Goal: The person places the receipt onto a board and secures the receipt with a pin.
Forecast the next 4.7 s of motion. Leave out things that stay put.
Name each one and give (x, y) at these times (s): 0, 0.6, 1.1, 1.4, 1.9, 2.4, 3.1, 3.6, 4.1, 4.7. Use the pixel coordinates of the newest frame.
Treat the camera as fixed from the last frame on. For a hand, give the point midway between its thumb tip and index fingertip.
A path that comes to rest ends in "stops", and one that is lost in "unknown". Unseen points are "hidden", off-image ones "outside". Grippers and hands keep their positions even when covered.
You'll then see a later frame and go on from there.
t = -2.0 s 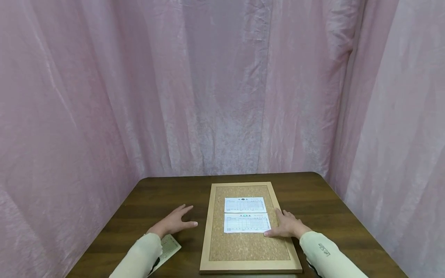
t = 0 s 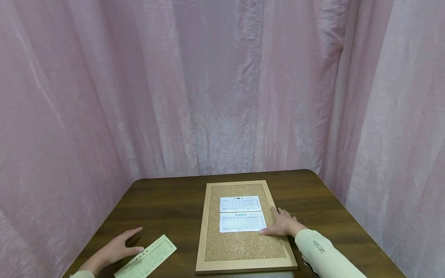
light green paper receipt: (146, 259) (146, 259) (146, 259) (146, 259) (150, 254) (155, 249) stops
left hand: (141, 237) (139, 247) (130, 253) (128, 259) (130, 257) (133, 250) (129, 254) (128, 256) (129, 256) (126, 254)

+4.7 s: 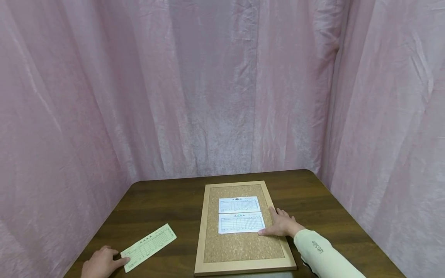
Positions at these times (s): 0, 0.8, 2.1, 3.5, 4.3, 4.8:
light green paper receipt: (149, 247) (149, 246) (158, 218) (188, 202) (198, 205) (209, 211)
left hand: (124, 257) (126, 255) (134, 218) (165, 204) (175, 206) (186, 210)

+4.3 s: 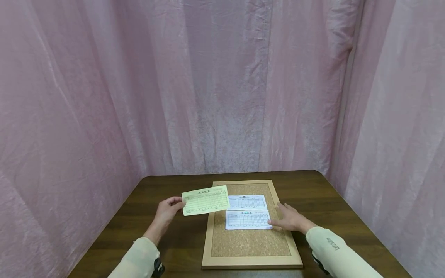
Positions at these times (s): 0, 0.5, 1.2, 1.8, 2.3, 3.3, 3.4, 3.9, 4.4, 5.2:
light green paper receipt: (206, 201) (216, 207) (238, 222) (246, 231) (248, 238) (248, 244) stops
left hand: (184, 201) (194, 205) (215, 218) (223, 227) (225, 232) (221, 232) (219, 229) (224, 238) (224, 244) (224, 243)
right hand: (271, 211) (272, 205) (273, 203) (270, 213) (262, 226) (261, 240) stops

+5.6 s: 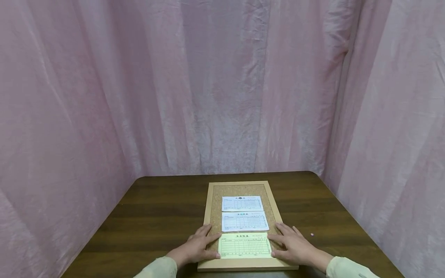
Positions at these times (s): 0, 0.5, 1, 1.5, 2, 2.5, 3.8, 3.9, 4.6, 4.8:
right hand: (266, 243) (270, 240) (281, 224) (294, 208) (306, 205) (310, 210) (311, 226) (311, 226) (309, 230) (308, 231)

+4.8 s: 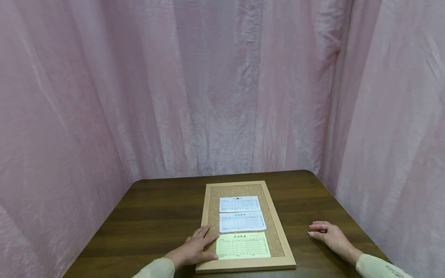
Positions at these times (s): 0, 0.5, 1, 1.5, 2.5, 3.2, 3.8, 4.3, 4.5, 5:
right hand: (305, 230) (305, 231) (305, 231) (305, 230) (308, 223) (304, 221) (301, 221) stops

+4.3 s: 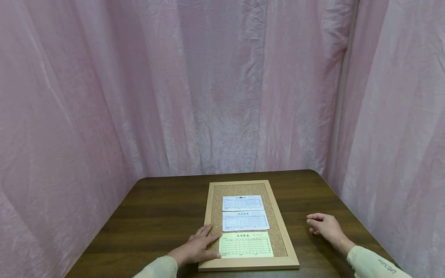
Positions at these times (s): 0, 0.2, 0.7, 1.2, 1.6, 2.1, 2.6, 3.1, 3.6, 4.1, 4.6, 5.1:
small purple push pin: hidden hidden hidden hidden (308, 219) (307, 218) (304, 215) (300, 214) (291, 213) (283, 213) (276, 214) (272, 215)
right hand: (305, 219) (305, 219) (304, 219) (304, 218) (305, 218) (303, 217) (300, 214) (296, 214) (287, 213) (279, 213) (272, 214) (268, 215)

